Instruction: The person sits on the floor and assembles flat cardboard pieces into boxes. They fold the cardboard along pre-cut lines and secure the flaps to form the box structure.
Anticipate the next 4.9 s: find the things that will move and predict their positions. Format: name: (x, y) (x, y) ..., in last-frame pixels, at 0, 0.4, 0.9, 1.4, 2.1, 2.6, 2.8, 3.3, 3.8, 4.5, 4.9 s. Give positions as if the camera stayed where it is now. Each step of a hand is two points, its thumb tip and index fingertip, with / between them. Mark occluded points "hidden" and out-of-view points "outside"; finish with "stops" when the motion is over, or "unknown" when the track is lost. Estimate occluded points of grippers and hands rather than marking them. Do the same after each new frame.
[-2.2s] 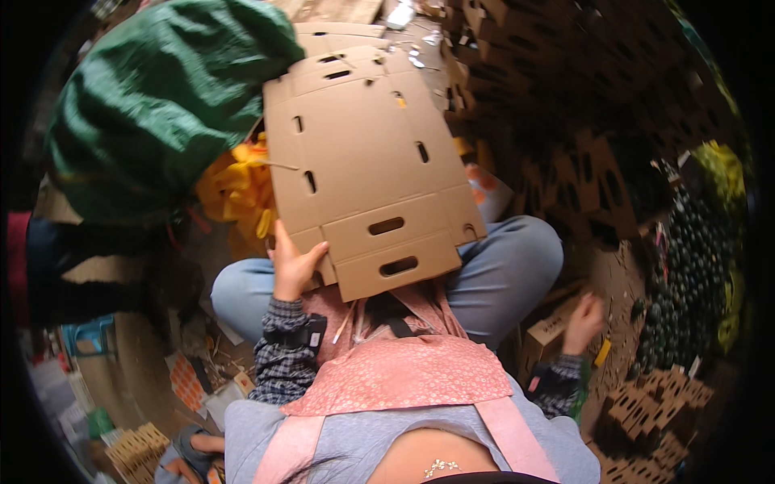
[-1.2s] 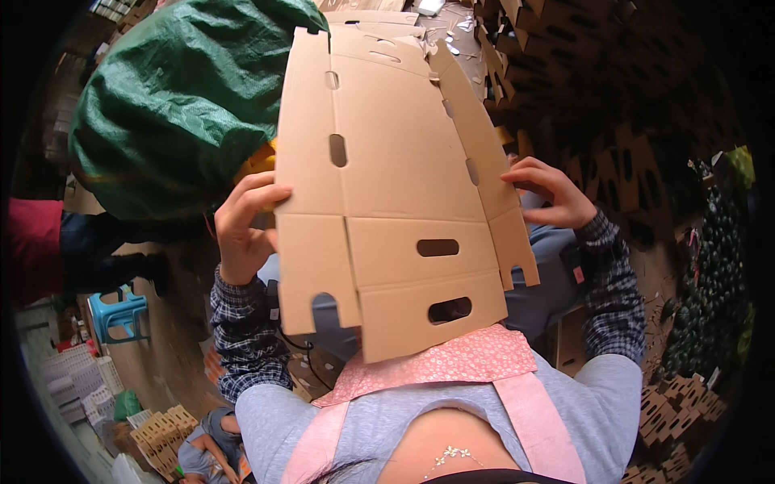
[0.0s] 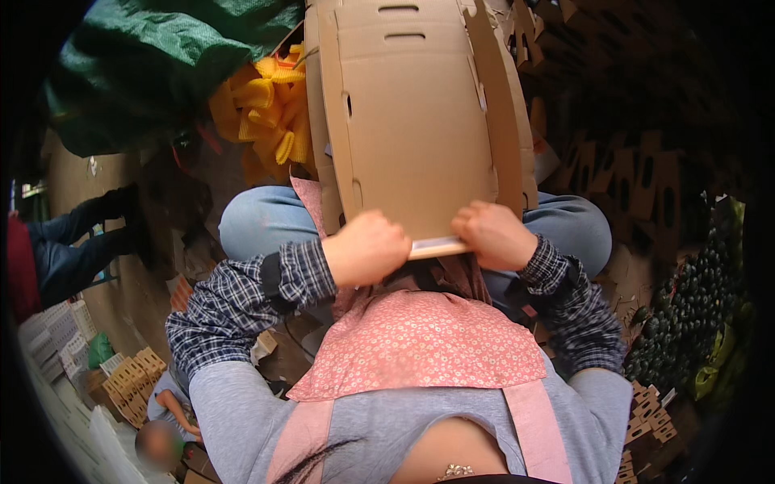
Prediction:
brown cardboard box: (418, 139) (423, 159) (432, 175) (439, 190) (401, 188) (653, 226) (608, 336) (597, 330) hidden hidden hidden
brown cardboard box: hidden outside outside outside outside (418, 90) (419, 91) (384, 83) (416, 95) (437, 10) (427, 155)
left hand: (385, 257)/(385, 244) (353, 67)/(345, 63) (365, 58)/(334, 28) (379, 99)/(387, 86) (367, 99)/(365, 70) (324, 141)/(330, 115) (317, 155)/(323, 128) (303, 135)/(304, 127) (325, 146)/(296, 130) outside/(242, 17) (349, 288)/(357, 251)
right hand: (472, 245)/(467, 230) (490, 95)/(495, 66) (528, 52)/(512, 43) (518, 86)/(490, 79) (458, 69)/(461, 77) (632, 322)/(630, 318) (540, 352)/(533, 349) (517, 134)/(547, 133) (504, 132)/(526, 131) (627, 34)/(621, 48) (504, 285)/(498, 262)

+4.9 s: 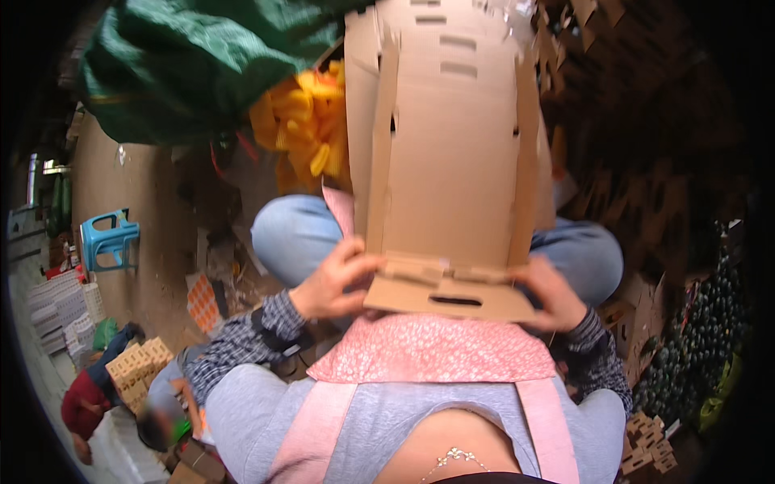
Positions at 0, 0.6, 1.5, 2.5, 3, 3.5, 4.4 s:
brown cardboard box: (454, 175) (448, 187) (467, 174) (457, 190) (455, 198) (456, 218) (590, 362)
brown cardboard box: (361, 109) (361, 109) (361, 109) (361, 109) (361, 109) (361, 109) (453, 135)
left hand: (372, 295)/(384, 260) (390, 286)/(379, 232) (398, 225)/(400, 206) (414, 83)/(412, 74) (376, 60)/(398, 61) (408, 113)/(413, 99) (384, 154)/(364, 105)
right hand: (518, 301)/(514, 279) (515, 294)/(526, 253) (529, 248)/(527, 245) (536, 84)/(522, 81) (566, 88)/(528, 82) (499, 114)/(498, 101) (549, 374)/(536, 376)

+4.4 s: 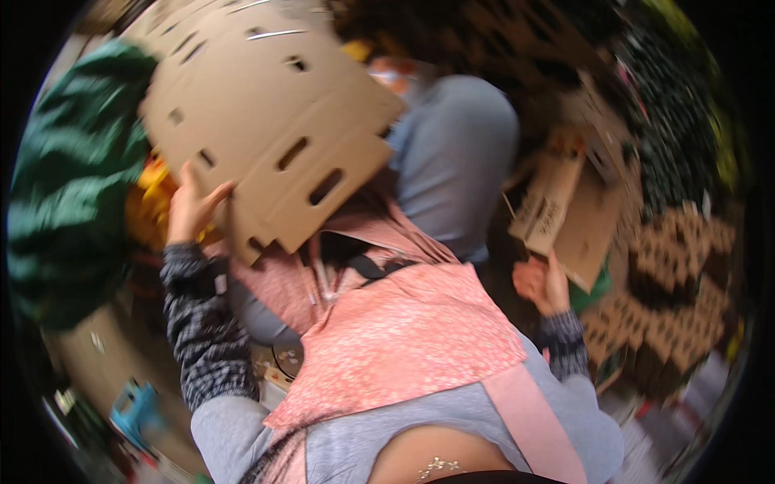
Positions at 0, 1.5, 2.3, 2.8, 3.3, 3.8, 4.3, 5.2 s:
brown cardboard box: (260, 121) (276, 170) (280, 167) (268, 168) (272, 150) (256, 124) (229, 129) (250, 130)
left hand: (228, 184)/(187, 161) (305, 308)/(291, 268) (287, 271)/(253, 241) (290, 270)/(257, 246) (294, 264)/(256, 241) (332, 242)/(282, 213) (245, 218)/(227, 218) (302, 178)/(283, 159)
right hand: (539, 248)/(528, 259) (419, 182)/(398, 172) (427, 156)/(403, 150) (380, 195)/(371, 191) (439, 110)/(410, 102) (369, 148)/(337, 141) (338, 151)/(314, 142) (348, 155)/(347, 143)

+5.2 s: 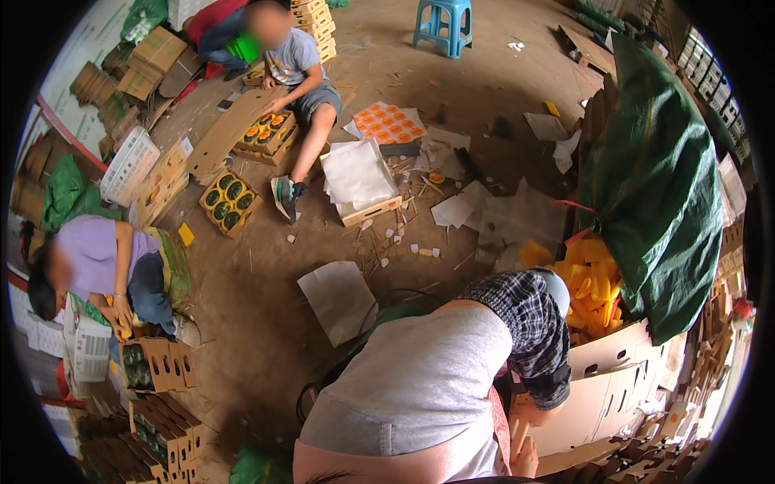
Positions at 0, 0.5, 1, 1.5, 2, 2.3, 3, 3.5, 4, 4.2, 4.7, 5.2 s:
brown cardboard box: (579, 417) (561, 425) (553, 427) (526, 413) (512, 410) (541, 418) (524, 407) outside outside stops
left hand: (534, 422)/(551, 418) (564, 432)/(575, 431) (601, 405)/(606, 403) (616, 352)/(617, 355) (642, 331)/(638, 324) (603, 390)/(595, 391) (615, 382)/(615, 373) (595, 387)/(606, 389) (571, 377)/(588, 377) stops
right hand: (517, 444)/(522, 445) (545, 436)/(551, 433) (588, 425)/(589, 421) (573, 474)/(578, 462) (577, 456)/(581, 439) (585, 450)/(590, 433) (580, 435)/(579, 437) outside outside outside outside outside

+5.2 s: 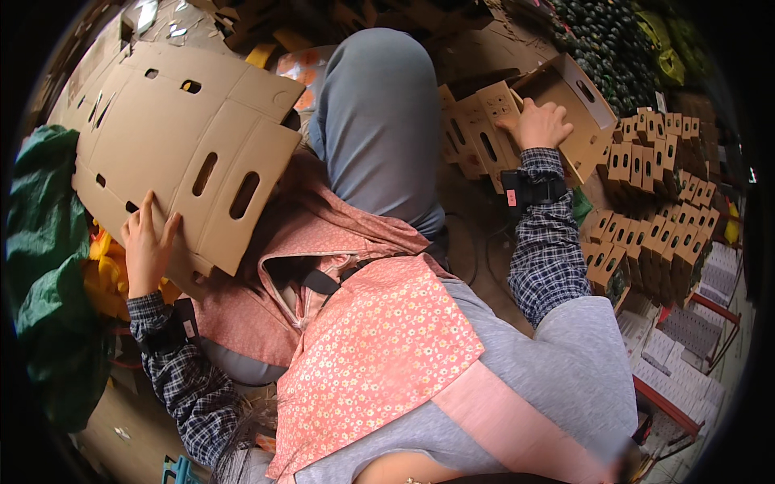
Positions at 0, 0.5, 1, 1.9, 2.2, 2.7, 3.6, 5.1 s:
brown cardboard box: (557, 121) (551, 135) (560, 125) (567, 120) (558, 129) (557, 123) (540, 153) (505, 128)
flat die-cut cardboard sheet: (170, 148) (170, 148) (170, 148) (170, 148) (170, 148) (170, 148) (170, 148) (161, 164)
left hand: (169, 218)/(148, 191) (164, 220)/(144, 193) (164, 222)/(143, 193) (168, 217)/(147, 191) (171, 218)/(150, 194) (181, 219)/(151, 198) (183, 222)/(134, 201) (285, 188)/(233, 153)
right hand: (506, 120)/(535, 102) (510, 140)/(561, 96) (491, 149)/(517, 115) (515, 125)/(517, 109) (480, 152)/(501, 121) (505, 130)/(514, 111) (532, 103)/(550, 107) (260, 111)/(265, 92)

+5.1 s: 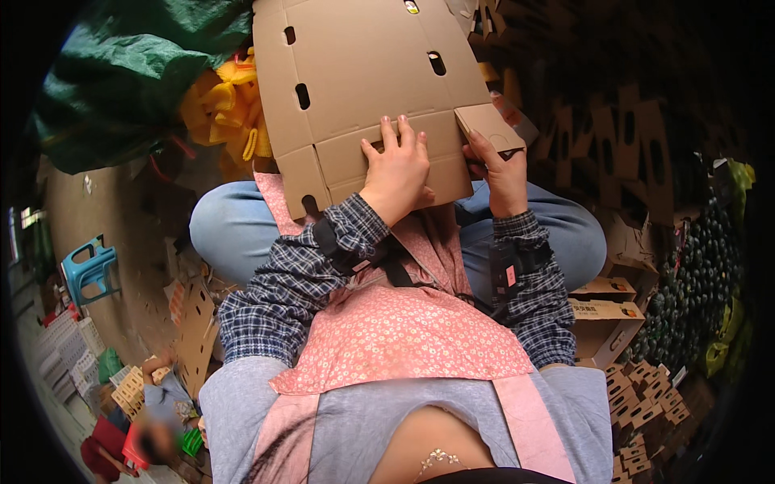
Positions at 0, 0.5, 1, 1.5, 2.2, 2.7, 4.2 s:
flat die-cut cardboard sheet: (369, 82) (370, 81) (375, 82) (376, 84) (373, 83) (370, 83) (315, 79)
thin cardboard scrap strips: hidden hidden hidden (469, 127) (460, 137) (485, 204) hidden
left hand: (425, 195)/(419, 132) (429, 195)/(423, 134) (436, 194)/(430, 135) (439, 193)/(434, 135) (439, 193)/(432, 135) (430, 189)/(430, 149) (187, 115)/(186, 103)
right hand: (473, 137)/(486, 125) (479, 145)/(493, 139) (485, 151)/(505, 140) (488, 148)/(487, 145) (479, 144)/(480, 145) (511, 208)/(513, 202) (521, 105)/(501, 59)

